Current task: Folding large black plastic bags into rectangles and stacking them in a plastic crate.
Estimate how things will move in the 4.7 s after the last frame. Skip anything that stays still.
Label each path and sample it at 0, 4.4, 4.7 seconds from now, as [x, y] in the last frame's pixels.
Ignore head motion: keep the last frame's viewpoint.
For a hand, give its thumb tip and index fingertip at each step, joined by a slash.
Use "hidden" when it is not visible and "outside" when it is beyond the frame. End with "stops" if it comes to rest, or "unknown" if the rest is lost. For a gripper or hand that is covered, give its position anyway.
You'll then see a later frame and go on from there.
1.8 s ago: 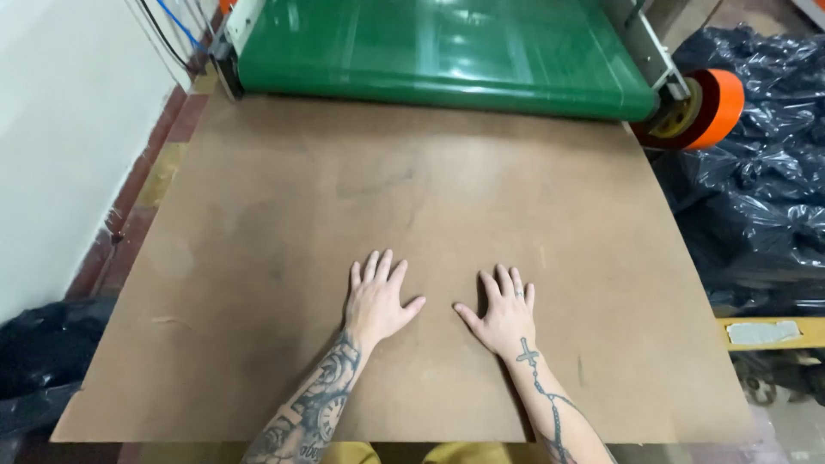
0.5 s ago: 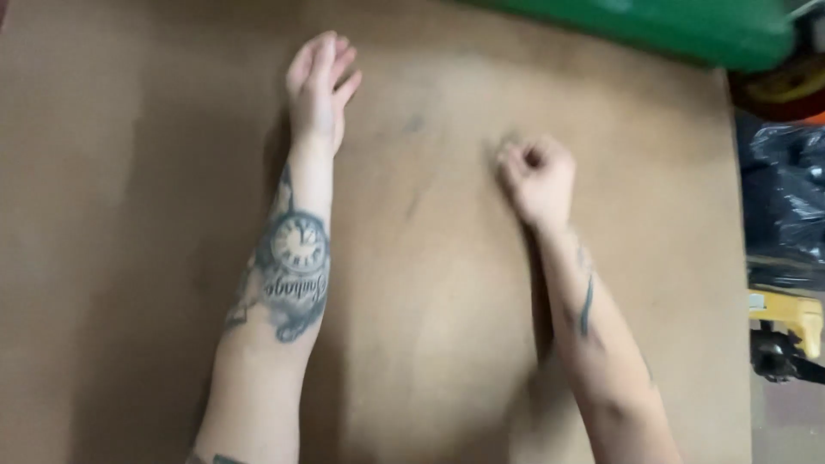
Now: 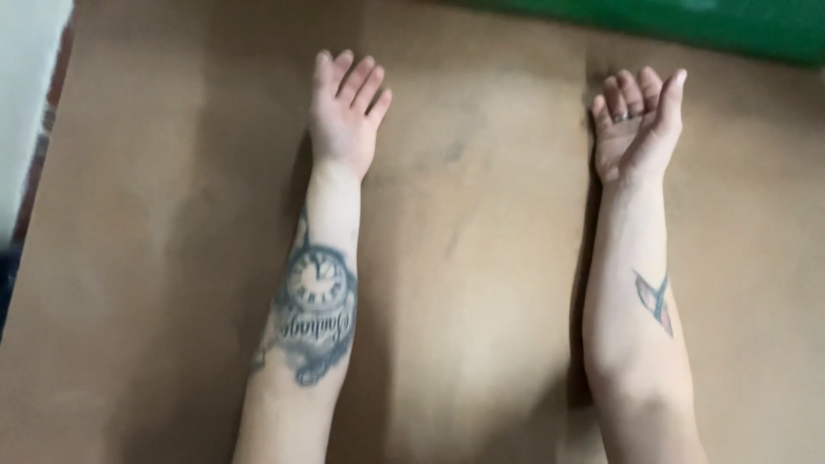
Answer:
right hand: [684, 76]/[647, 76] outside outside

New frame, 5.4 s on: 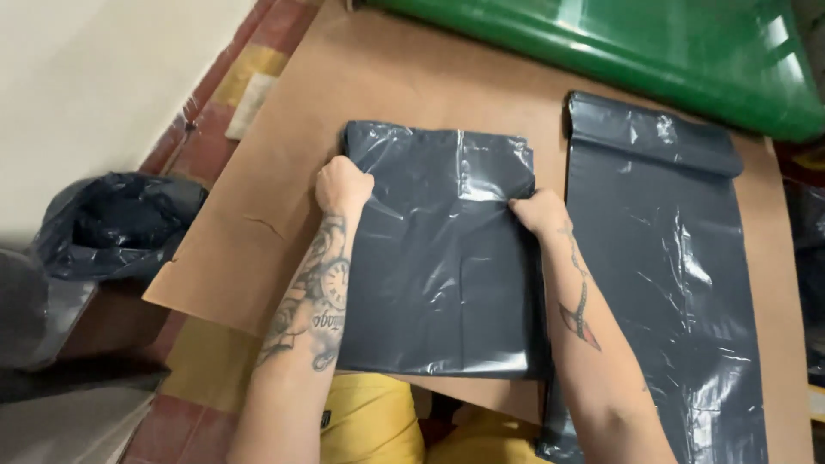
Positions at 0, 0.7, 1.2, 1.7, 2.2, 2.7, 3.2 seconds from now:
left hand: [357, 181]/[354, 176] [380, 149]/[358, 126] [378, 163]/[360, 137] [371, 225]/[357, 193] [394, 318]/[382, 276] [377, 191]/[324, 152] [383, 178]/[368, 168]
right hand: [507, 207]/[527, 207] [479, 173]/[507, 147] [488, 189]/[512, 160] [506, 264]/[525, 226] [483, 357]/[487, 312] [500, 204]/[541, 194] [492, 192]/[513, 191]

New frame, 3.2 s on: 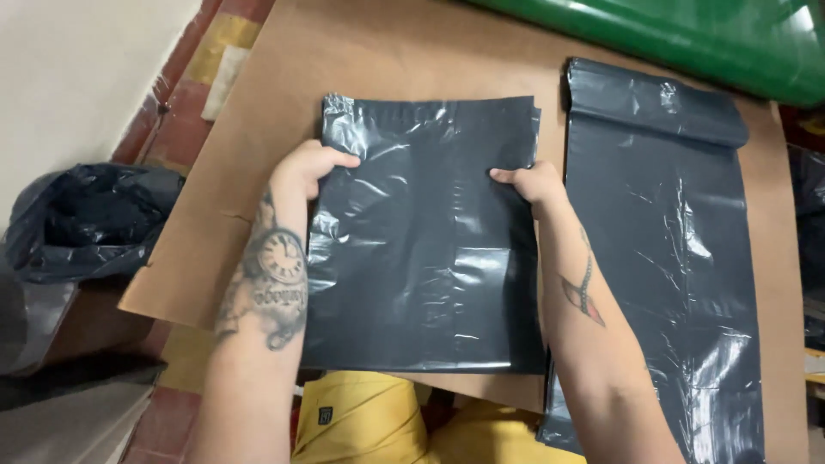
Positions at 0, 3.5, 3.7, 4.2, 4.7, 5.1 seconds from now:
black plastic bag: [425, 236] [352, 217] stops
black plastic bag: [660, 264] [721, 413] [663, 409] [587, 301] [570, 278] [580, 271]
left hand: [369, 167]/[352, 154] outside outside [583, 230]/[587, 232] [564, 183]/[548, 173] [599, 168]/[594, 143]
right hand: [487, 174]/[508, 172] outside outside [760, 355]/[754, 351] [687, 267]/[688, 269] [692, 254]/[711, 238]

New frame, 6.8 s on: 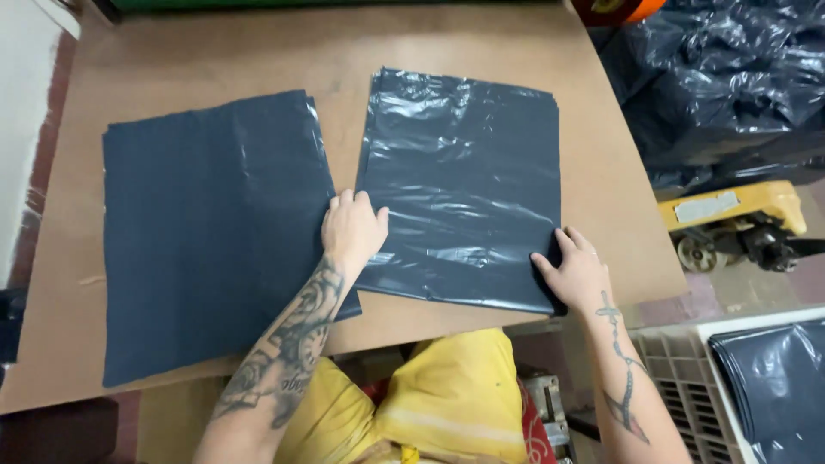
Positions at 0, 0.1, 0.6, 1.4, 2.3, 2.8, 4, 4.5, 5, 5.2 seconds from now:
black plastic bag: [460, 193] [461, 195] [459, 202] [476, 152] [465, 217] [463, 219] [465, 216] [462, 213] [465, 215] [469, 227]
left hand: [387, 213]/[363, 192] [391, 189]/[358, 170] [405, 120]/[370, 106] [412, 103]/[410, 68] [358, 201]/[383, 203] [464, 182]/[453, 152] [428, 213]/[427, 193] [459, 263]/[455, 259] [396, 254]/[403, 243] [379, 252]/[388, 244]
right hand: [534, 252]/[554, 228] [537, 225]/[564, 206] [509, 147]/[552, 141] [565, 129]/[572, 107] [571, 252]/[548, 243] [483, 200]/[494, 169] [514, 229]/[550, 209] [500, 287]/[514, 257] [538, 286]/[543, 270] [556, 291]/[555, 280]

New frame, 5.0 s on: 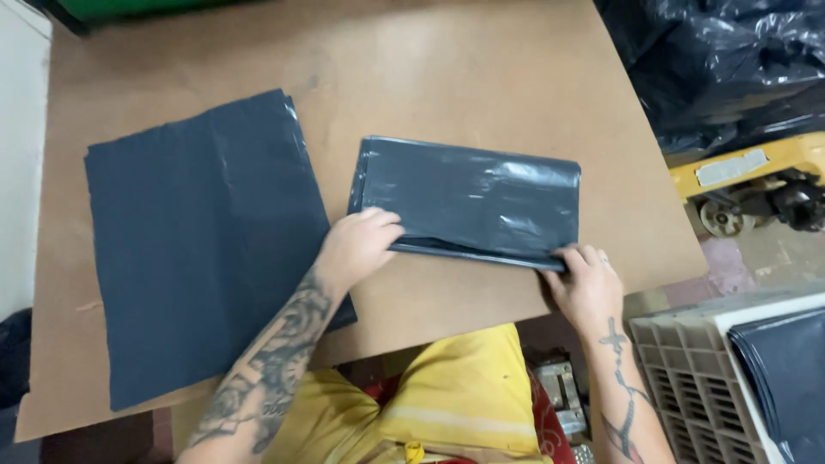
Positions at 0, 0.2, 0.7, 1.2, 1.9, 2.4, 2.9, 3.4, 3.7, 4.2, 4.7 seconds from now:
black plastic bag: [210, 245] [210, 245] [210, 245] [210, 245] [210, 245] [210, 245] [210, 245] [210, 245] [205, 242] [257, 225] [247, 229]
black plastic bag: [467, 202] [469, 217] [481, 245] [460, 241] [474, 237] [466, 242] [460, 236] [449, 250] stops
left hand: [395, 248]/[403, 236] [376, 250]/[385, 240] [362, 212]/[350, 200] [378, 195]/[364, 182] [416, 188]/[416, 178] [454, 219]/[438, 183] [369, 307]/[357, 275] [318, 356]/[313, 315] [199, 355]/[172, 328] [141, 195]/[108, 204] [114, 192]/[125, 191]
right hand: [547, 273]/[553, 257] [566, 279]/[565, 268] [597, 256]/[612, 230] [522, 230]/[540, 203] [530, 244]/[555, 208] [537, 248]/[558, 211] [541, 246]/[560, 209] [297, 381]/[299, 314] [349, 363]/[345, 298] [278, 154]/[309, 122] [256, 143]/[266, 130]

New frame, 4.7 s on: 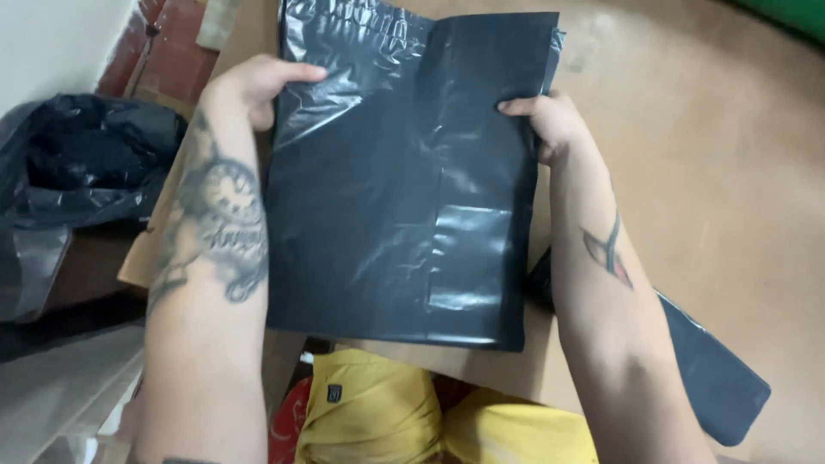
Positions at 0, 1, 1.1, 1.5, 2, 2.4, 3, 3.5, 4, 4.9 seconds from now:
black plastic bag: [406, 178] [401, 238] [403, 240] [396, 232] [395, 238] [393, 234] [398, 304] [405, 276] [410, 280] [540, 362]
left hand: [326, 75]/[326, 74] [269, 214]/[294, 226] [338, 205]/[354, 204] [398, 200]/[375, 150] [334, 207]/[319, 171] [422, 317]/[421, 307] [286, 369]/[278, 353] [265, 244]/[246, 242] [276, 243]/[267, 245] unknown
right hand: [499, 109]/[504, 95] [526, 287]/[498, 277] [484, 262]/[456, 234] [435, 233]/[473, 187] [456, 235]/[510, 192] [455, 295]/[471, 254] [517, 361]/[525, 344] [515, 271]/[555, 242] [345, 320]/[357, 256] [651, 427]/[690, 397]

